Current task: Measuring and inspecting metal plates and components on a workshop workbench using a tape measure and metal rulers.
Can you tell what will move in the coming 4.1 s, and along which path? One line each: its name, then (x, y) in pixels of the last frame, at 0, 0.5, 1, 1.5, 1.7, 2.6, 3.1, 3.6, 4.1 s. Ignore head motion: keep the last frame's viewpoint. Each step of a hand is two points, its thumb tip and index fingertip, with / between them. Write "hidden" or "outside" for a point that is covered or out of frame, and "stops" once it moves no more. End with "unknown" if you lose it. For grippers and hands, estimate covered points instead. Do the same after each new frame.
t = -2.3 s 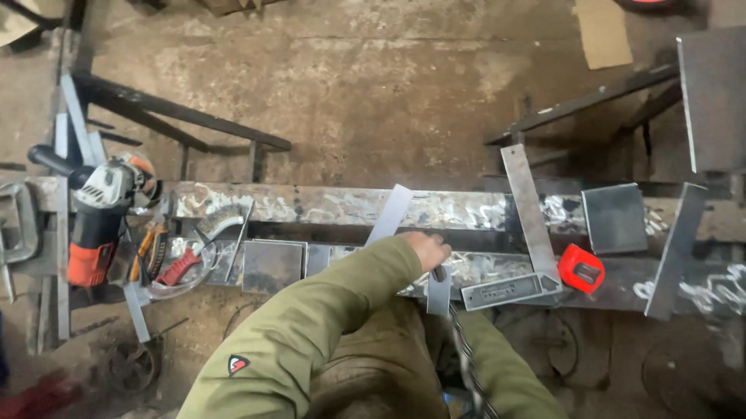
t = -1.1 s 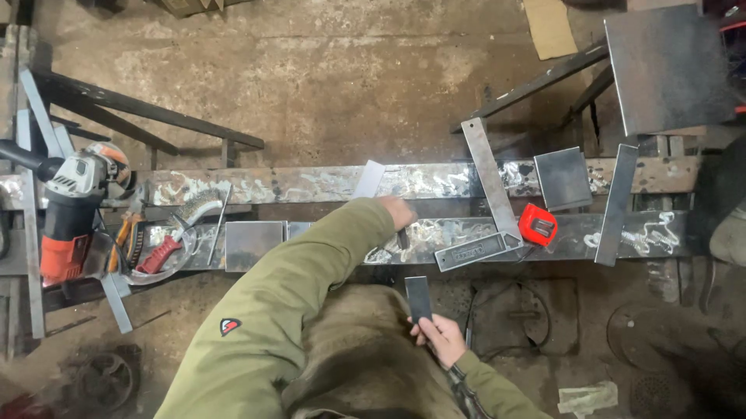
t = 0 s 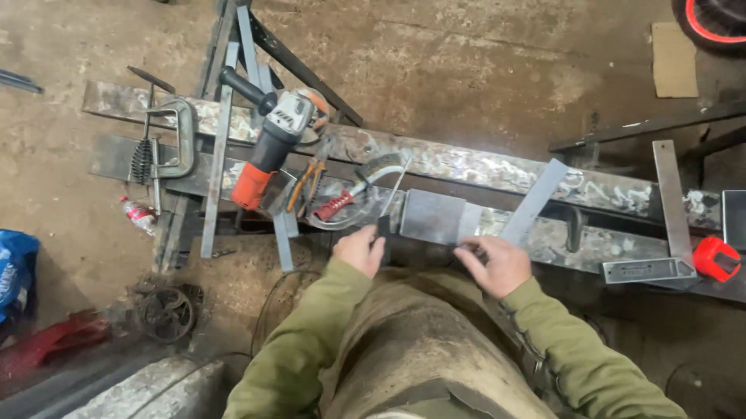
short flat steel strip: (382, 230) (401, 211) stops
left hand: (382, 239)/(378, 231) (393, 211)/(390, 214) (402, 211)/(398, 205) (400, 215)/(397, 203) stops
right hand: (456, 255)/(464, 244) (457, 236)/(467, 225) (448, 233)/(461, 209) (448, 232)/(457, 210) (448, 231)/(457, 211) (446, 231)/(454, 214) (462, 230)/(471, 218) (472, 255)/(485, 203) (456, 255)/(469, 198)

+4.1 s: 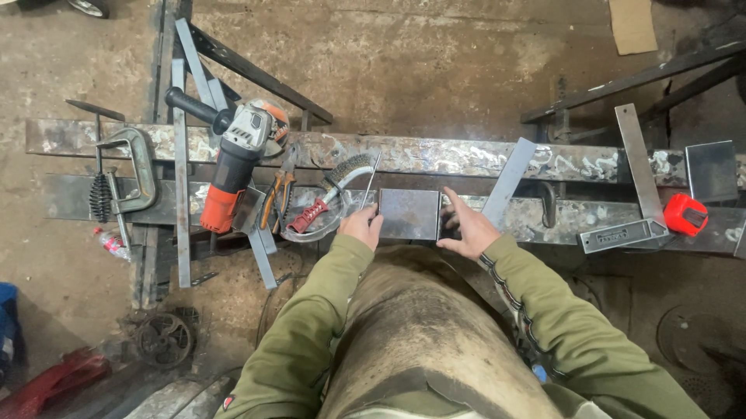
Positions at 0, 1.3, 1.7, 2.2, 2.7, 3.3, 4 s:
short flat steel strip: (379, 209) (379, 212) (380, 212) (381, 214) (379, 215) (382, 217) (379, 231)
short flat steel strip: (439, 215) (440, 216) (440, 215) (442, 216) (437, 217) (442, 219) (434, 240)
left hand: (380, 218)/(375, 205) (374, 236)/(378, 184) (377, 235)/(379, 186) (379, 242)/(376, 214) (380, 245)/(375, 220) (386, 244)/(377, 226) (384, 243)/(372, 236)
right hand: (440, 246)/(446, 188) (434, 249)/(442, 186) (433, 249)/(441, 186) (435, 255)/(448, 210) (425, 247)/(441, 210) (431, 245)/(443, 220) (427, 249)/(438, 235)

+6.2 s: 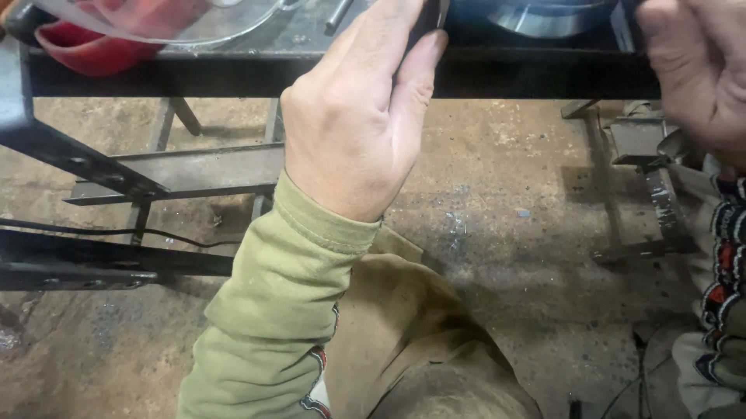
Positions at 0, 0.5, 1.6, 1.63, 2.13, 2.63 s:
short flat steel strip: (436, 16) (430, 9) outside stops
short flat steel strip: (629, 23) (688, 20) (634, 23) (634, 23) (653, 19) (646, 19)
right hand: (659, 22)/(642, 11) (624, 60)/(627, 73) (667, 39)/(660, 61) (671, 38)/(664, 62) (662, 48)/(667, 12) (655, 52)/(656, 16)

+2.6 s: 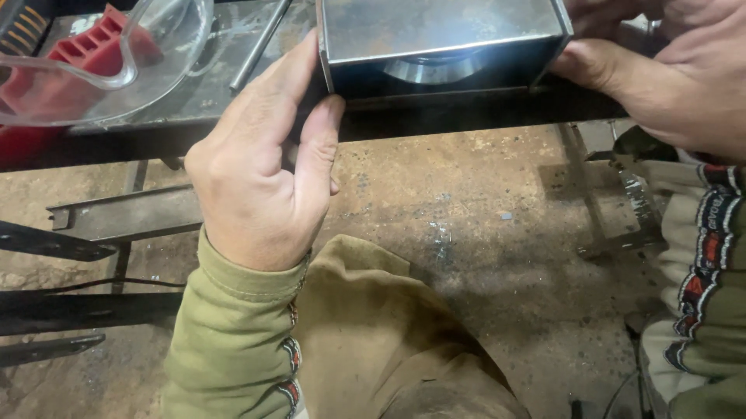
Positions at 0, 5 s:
short flat steel strip: (324, 47) (300, 43)
short flat steel strip: (556, 37) (559, 14)
left hand: (330, 100)/(309, 46) (346, 122)/(281, 21)
right hand: (569, 67)/(566, 34) outside

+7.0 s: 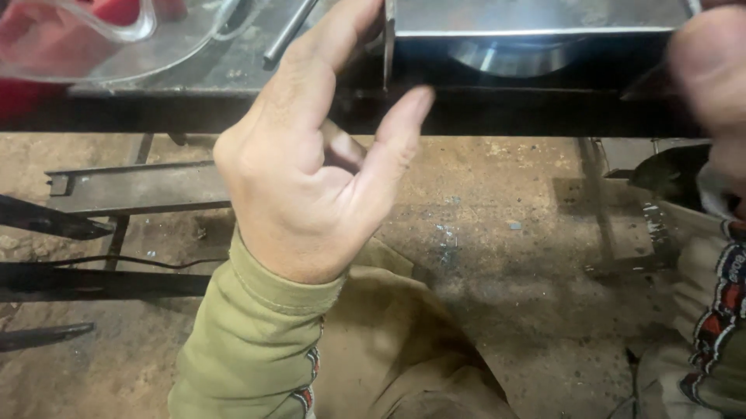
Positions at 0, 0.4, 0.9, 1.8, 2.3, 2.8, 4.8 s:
short flat steel strip: (388, 37) (390, 11) (387, 5) (388, 22) (382, 2) (379, 9) (378, 13)
short flat steel strip: (664, 52) (682, 3) outside (697, 3) outside outside hidden
left hand: (406, 106)/(365, 19) (408, 51)/(375, 14) (408, 49)/(371, 18) (392, 64)/(376, 20) (408, 37)/(371, 16) (417, 73)/(364, 26) (420, 127)/(363, 22)
right hand: (702, 56)/(656, 48) (626, 58)/(578, 76) (610, 69)/outside (635, 37)/(611, 51) (617, 60)/outside (583, 77)/outside unknown

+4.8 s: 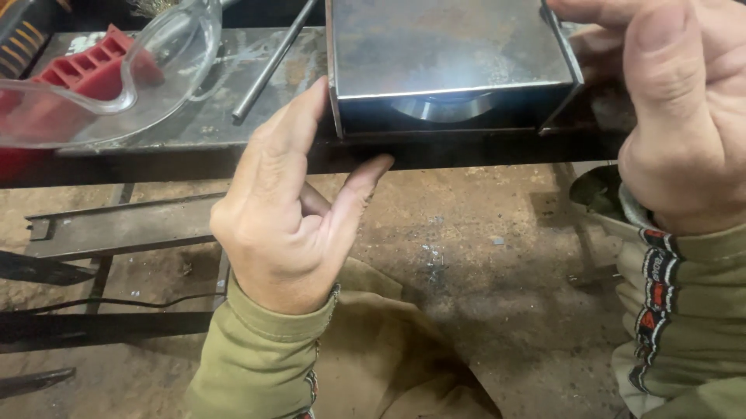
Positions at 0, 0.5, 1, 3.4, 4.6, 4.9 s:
short flat steel strip: (332, 70) (331, 75) (316, 80) (324, 45) (278, 14) outside
short flat steel strip: hidden hidden (552, 78) (553, 20) outside (592, 16)
left hand: (381, 161)/(318, 79) (375, 164)/(317, 92) (366, 166)/(307, 99) (373, 150)/(304, 76) (238, 28)/(291, 70) outside/(257, 31)

